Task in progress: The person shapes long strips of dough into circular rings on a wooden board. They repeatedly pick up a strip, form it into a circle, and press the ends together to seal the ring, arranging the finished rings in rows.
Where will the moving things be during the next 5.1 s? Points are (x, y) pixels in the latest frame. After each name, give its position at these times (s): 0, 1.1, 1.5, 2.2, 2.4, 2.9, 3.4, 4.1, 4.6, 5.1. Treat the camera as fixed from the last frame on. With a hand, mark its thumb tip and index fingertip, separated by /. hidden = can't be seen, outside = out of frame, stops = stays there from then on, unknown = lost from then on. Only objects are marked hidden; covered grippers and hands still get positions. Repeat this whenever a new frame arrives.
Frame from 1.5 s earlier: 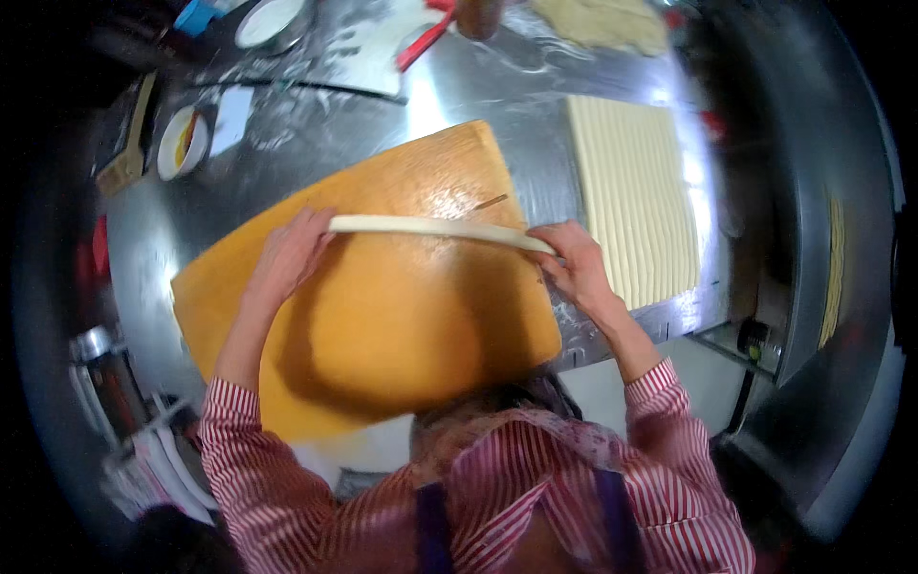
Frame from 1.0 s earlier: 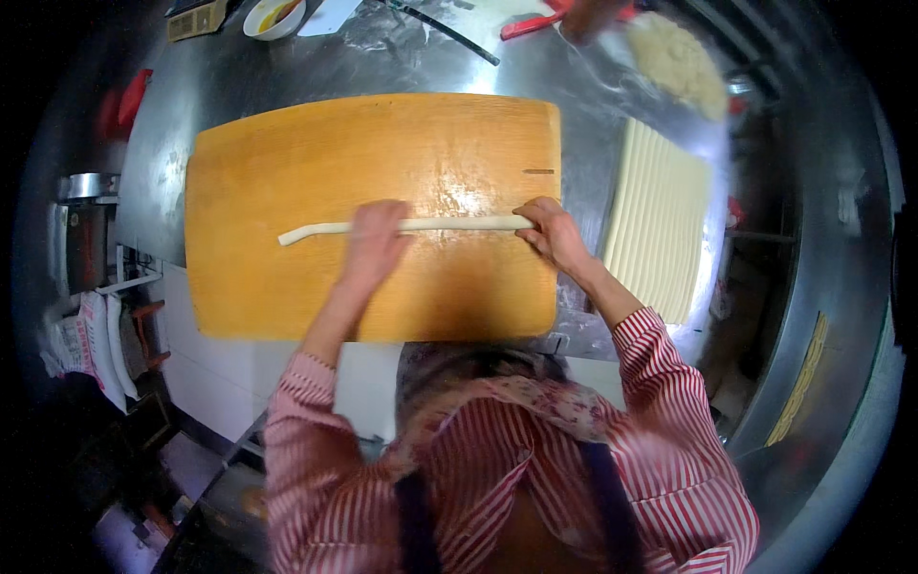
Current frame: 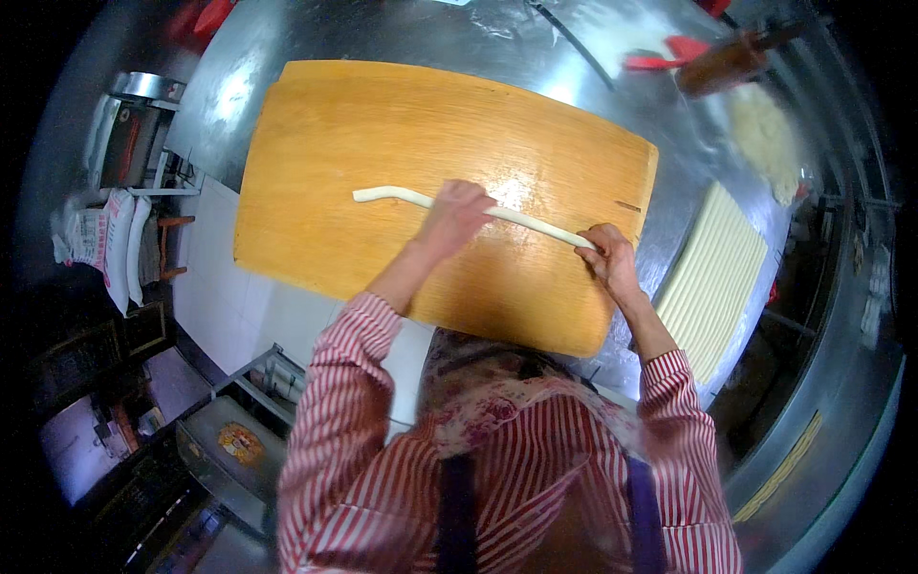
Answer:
long pale dough strip: (496, 211) (606, 137) stops
left hand: (491, 218)/(491, 206) (528, 171)/(509, 162) (553, 164)/(535, 157) (545, 184)/(554, 174) (538, 218)/(554, 215) (575, 210)/(581, 204) (577, 225)/(582, 216) (578, 223)/(584, 212) stops
right hand: (580, 251)/(582, 238) (626, 220)/(636, 223) (620, 207)/(633, 211) (628, 221)/(629, 203) (613, 246)/(601, 228) (576, 226)/(589, 203) (603, 240)/(598, 218) (599, 228)/(603, 218) (596, 220)/(601, 215) (593, 224)/(595, 215)

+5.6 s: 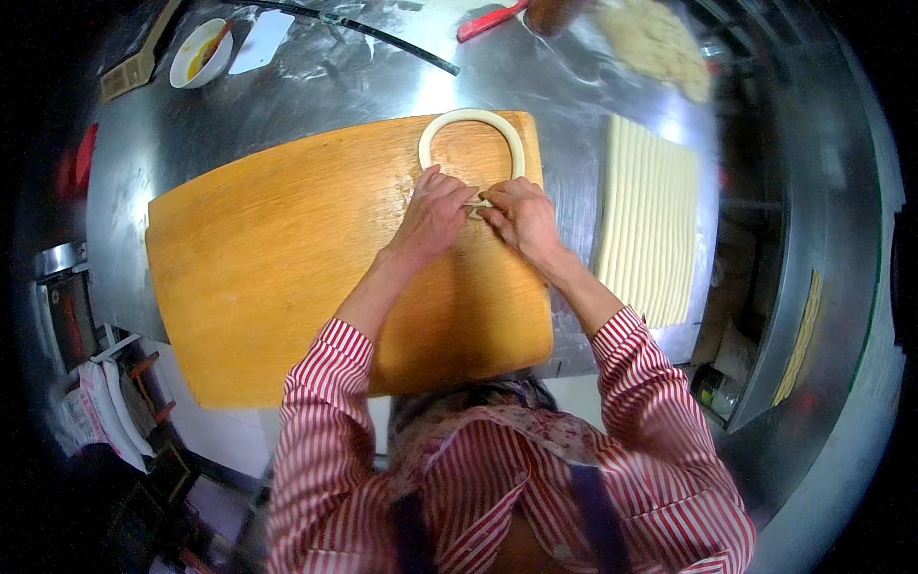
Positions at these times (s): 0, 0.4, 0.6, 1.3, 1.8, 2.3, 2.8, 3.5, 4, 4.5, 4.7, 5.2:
long pale dough strip: (472, 113) (469, 113) (468, 113) (469, 114) (469, 114) (468, 113) (468, 113) (472, 116) (469, 219) stops
left hand: (462, 207)/(473, 189) (468, 222)/(471, 205) (470, 219)/(473, 205) (477, 210)/(477, 202) (458, 214)/(474, 187) (457, 201)/(477, 167) (485, 206)/(491, 189) (435, 148)/(422, 131) (417, 156)/(422, 141) (473, 128)/(478, 112) (475, 129)/(476, 115) (492, 137)/(502, 112)
right hand: (485, 213)/(487, 197) (498, 222)/(496, 205) (507, 224)/(503, 206) (492, 210)/(489, 200) (486, 221)/(486, 206) (483, 221)/(482, 212) (524, 218)/(527, 201) (504, 149)/(511, 139) (523, 169)/(526, 149) (488, 131)/(490, 117) (503, 144)/(507, 129) (512, 157)/(521, 141)

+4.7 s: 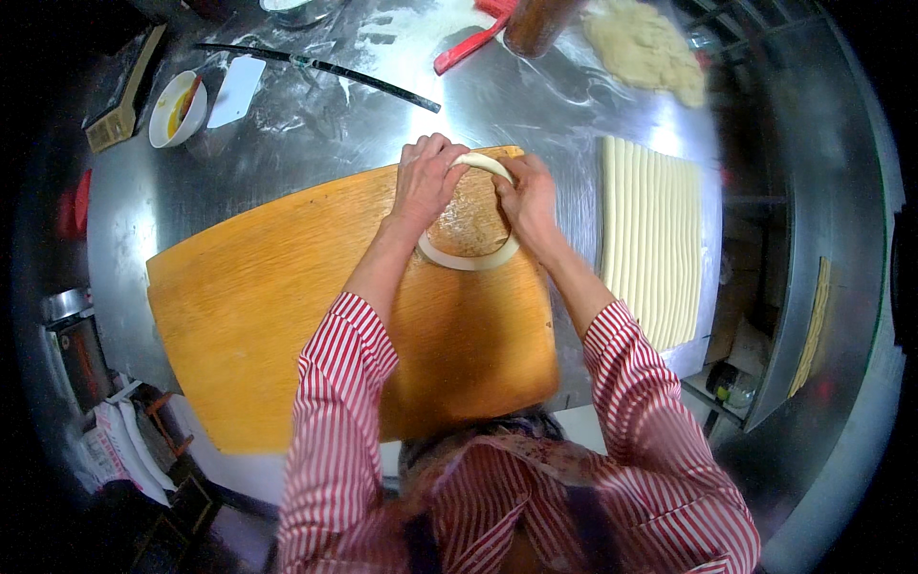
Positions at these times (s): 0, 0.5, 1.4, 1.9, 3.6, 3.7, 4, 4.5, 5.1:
long pale dough strip: (607, 237) (607, 237) (607, 237) (607, 237) (582, 256) (581, 254) (573, 248) (568, 271) (424, 370)
left hand: (465, 168)/(465, 152) (484, 175)/(492, 146) (433, 186)/(424, 162) (453, 237)/(457, 213) (546, 204)/(580, 198) (554, 196)/(588, 190) (548, 177)/(576, 174) (461, 198)/(480, 185) (333, 395)/(322, 382)
right hand: (496, 181)/(498, 163) (506, 194)/(514, 175) (464, 165)/(465, 146) (492, 183)/(504, 151) (523, 326)/(552, 296) (531, 326)/(560, 297) (546, 338)/(562, 316) (609, 351)/(614, 330) (533, 340)/(518, 329)

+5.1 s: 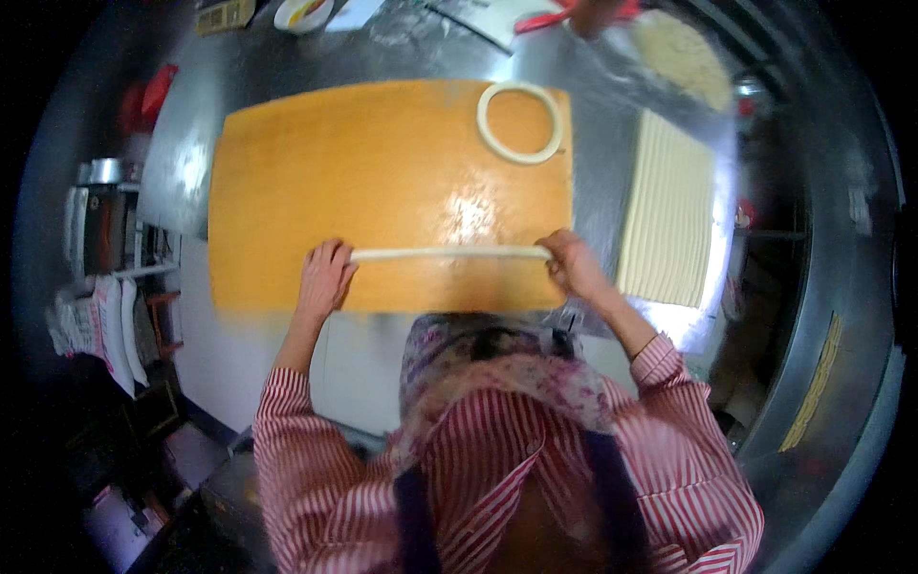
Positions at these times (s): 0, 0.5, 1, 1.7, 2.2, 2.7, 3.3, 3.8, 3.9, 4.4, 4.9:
long pale dough strip: (449, 251) (419, 253) (438, 252) (523, 193) (517, 202) (521, 202) (525, 201) (525, 201) (525, 202) (519, 201) (517, 202)
left hand: (353, 267)/(348, 250) (357, 265)/(352, 249) (335, 270)/(331, 261) (447, 240)/(431, 231) (467, 241)/(461, 227) (485, 294)/(496, 287) (504, 280)/(510, 268) (509, 270)/(512, 260) (508, 269)/(511, 261) (524, 285)/(524, 272) (516, 285)/(519, 269)
right hand: (553, 262)/(541, 247) (464, 263)/(456, 235) (503, 256)/(498, 243) (572, 258)/(580, 248) (551, 257)/(570, 248) (558, 260)/(554, 243) (526, 295)/(527, 265) (515, 281)/(526, 265) (516, 283)/(525, 265) (542, 284)/(537, 269) (539, 277)/(539, 266)

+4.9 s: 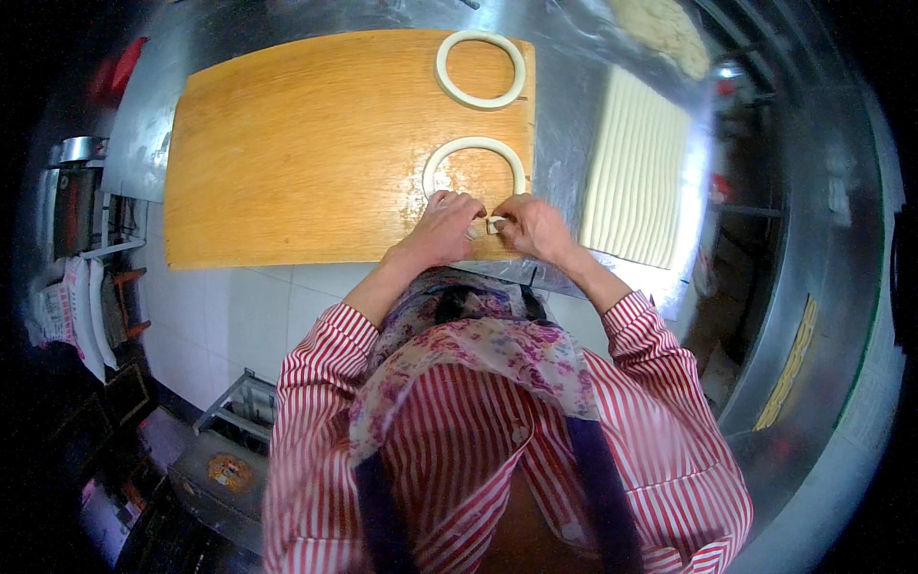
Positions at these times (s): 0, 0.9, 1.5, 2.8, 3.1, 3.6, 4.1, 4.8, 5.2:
left hand: (475, 235)/(478, 218) (476, 221)/(474, 214) (481, 222)/(476, 218) (472, 232)/(474, 218) (476, 222)/(475, 214) (478, 228)/(479, 219) (460, 226)/(480, 196) (487, 225)/(493, 200) (463, 256)/(483, 235)
right hand: (500, 226)/(499, 215) (498, 224)/(500, 217) (494, 225)/(494, 220) (498, 237)/(497, 220) (495, 223)/(496, 215) (492, 230)/(490, 218) (484, 234)/(488, 221) (528, 242)/(530, 220) (502, 183)/(521, 171)

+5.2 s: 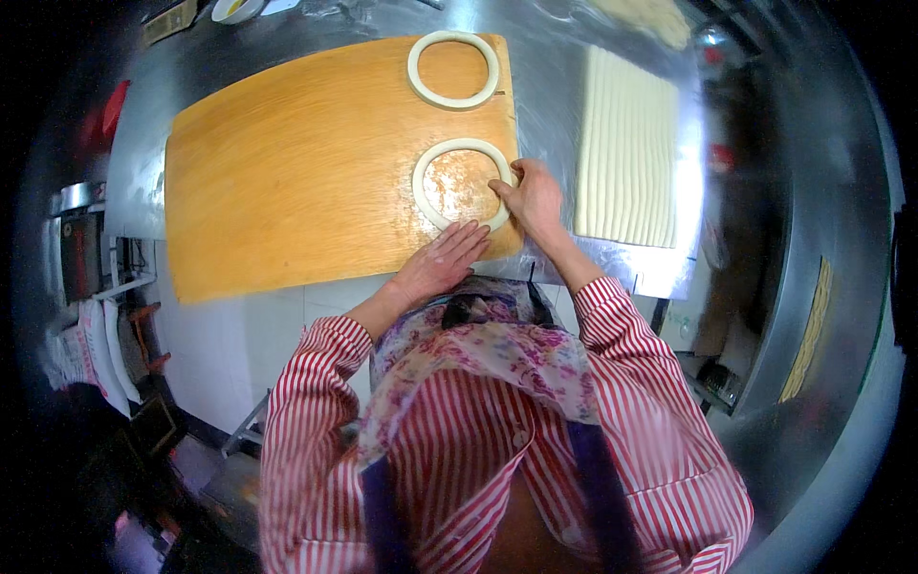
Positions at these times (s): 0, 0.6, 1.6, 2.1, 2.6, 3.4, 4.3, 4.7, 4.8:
long pale dough strip: (463, 143) (453, 128) (467, 271) (468, 259) (469, 258) (471, 252) (472, 257) (460, 254) (460, 254)
left hand: (466, 263)/(483, 240) (418, 181)/(408, 164) (450, 192)/(448, 166) (470, 172)/(473, 152) (440, 205)/(439, 159) (446, 179)/(442, 151) (489, 196)/(507, 169) (562, 113)/(599, 109) (555, 107)/(590, 107)
right hand: (497, 185)/(516, 169) (498, 187)/(504, 167) (504, 208)/(509, 179) (487, 178)/(494, 155) (504, 215)/(519, 179) (500, 180)/(515, 155) (552, 215)/(585, 190) (514, 220)/(546, 193) (522, 209)/(554, 184)

